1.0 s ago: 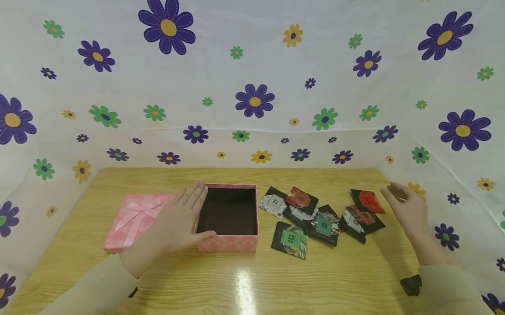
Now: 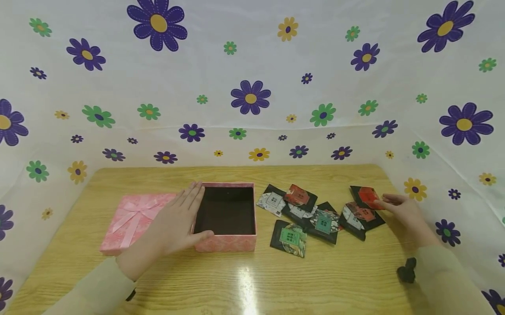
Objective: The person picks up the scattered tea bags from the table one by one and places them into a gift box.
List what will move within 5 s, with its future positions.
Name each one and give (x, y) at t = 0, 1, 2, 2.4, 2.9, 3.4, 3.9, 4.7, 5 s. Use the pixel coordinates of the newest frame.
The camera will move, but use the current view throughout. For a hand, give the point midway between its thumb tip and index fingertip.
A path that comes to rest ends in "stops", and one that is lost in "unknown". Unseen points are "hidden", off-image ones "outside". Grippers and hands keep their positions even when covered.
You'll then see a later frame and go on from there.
bright red and black tea bag: (366, 197) (364, 194) (365, 186) (353, 180) (329, 177) (301, 178) (261, 188) (235, 210) (238, 215)
right hand: (379, 196) (368, 195) (373, 180) (364, 172) (338, 164) (309, 164) (270, 172) (240, 199) (242, 197)

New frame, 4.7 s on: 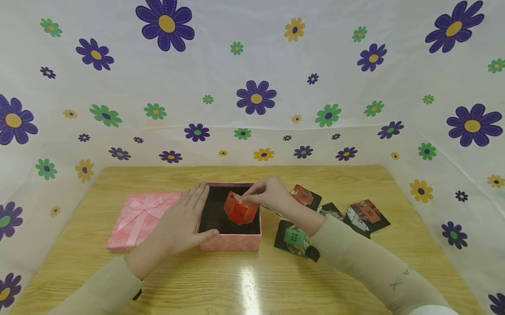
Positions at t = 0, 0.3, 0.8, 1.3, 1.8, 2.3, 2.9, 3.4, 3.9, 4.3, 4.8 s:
brownish red and black tea bag: (370, 214) (370, 214) (370, 214) (370, 214) (370, 214) (370, 214) (370, 214) (369, 212) (368, 211) (370, 207) (368, 195)
right hand: (245, 199) (246, 197) (264, 188) (304, 182) (340, 184) (369, 192) (380, 205) (371, 210) (370, 209) (374, 204) (374, 184)

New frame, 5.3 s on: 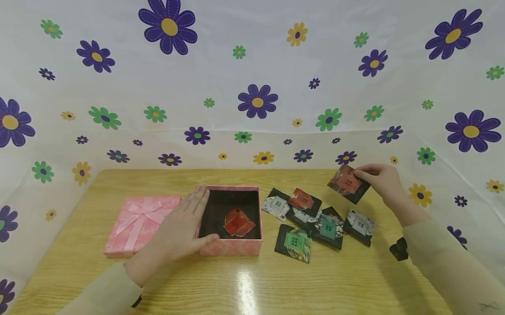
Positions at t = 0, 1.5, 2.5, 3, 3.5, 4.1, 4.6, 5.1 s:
brownish red and black tea bag: (349, 184) (244, 207) (237, 222) stops
right hand: (352, 170) (249, 191) (241, 198) (272, 187) (306, 187) (343, 196) (364, 205) (368, 214)

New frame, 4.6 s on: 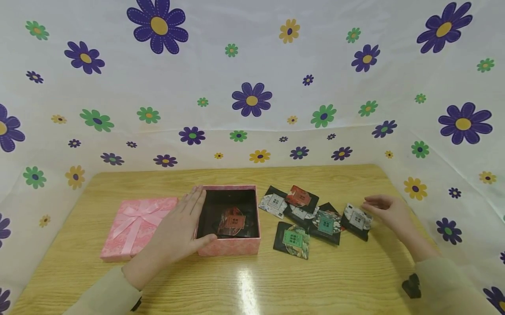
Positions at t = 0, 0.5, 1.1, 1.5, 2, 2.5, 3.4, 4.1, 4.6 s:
white and black tea bag: (356, 222) (356, 222) (355, 221) (356, 221) (356, 218) (345, 194) (292, 175) (250, 188) (233, 209)
right hand: (360, 201) (365, 209) (358, 215) (358, 215) (363, 206) (352, 182) (296, 160) (254, 170) (237, 192)

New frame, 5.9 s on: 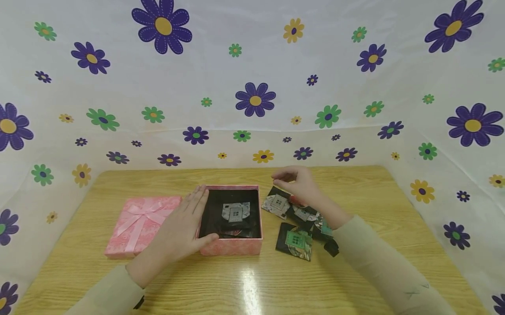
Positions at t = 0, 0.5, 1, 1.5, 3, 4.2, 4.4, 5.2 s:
red and black tea bag: (301, 203) (301, 203) (301, 203) (305, 199) (309, 188) (268, 179) (255, 186) (242, 222)
right hand: (274, 180) (303, 178) (313, 187) (316, 194) (317, 180) (277, 166) (264, 173) (241, 201)

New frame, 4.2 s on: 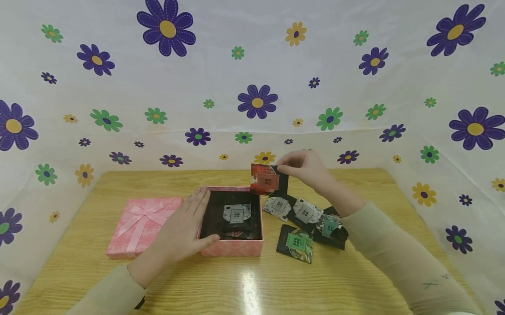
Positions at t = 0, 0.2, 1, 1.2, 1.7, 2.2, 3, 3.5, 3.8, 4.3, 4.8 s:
red and black tea bag: (269, 180) (256, 188) (243, 223) (238, 231) stops
white and black tea bag: (279, 206) (279, 206) (279, 206) (279, 206) (279, 206) (279, 206) (279, 206) (278, 203) (278, 204) (278, 202) (279, 190)
right hand: (278, 168) (265, 174) (242, 202) (244, 200) (259, 187) (273, 180) (277, 188) (275, 191) (275, 191) (279, 187) (284, 174)

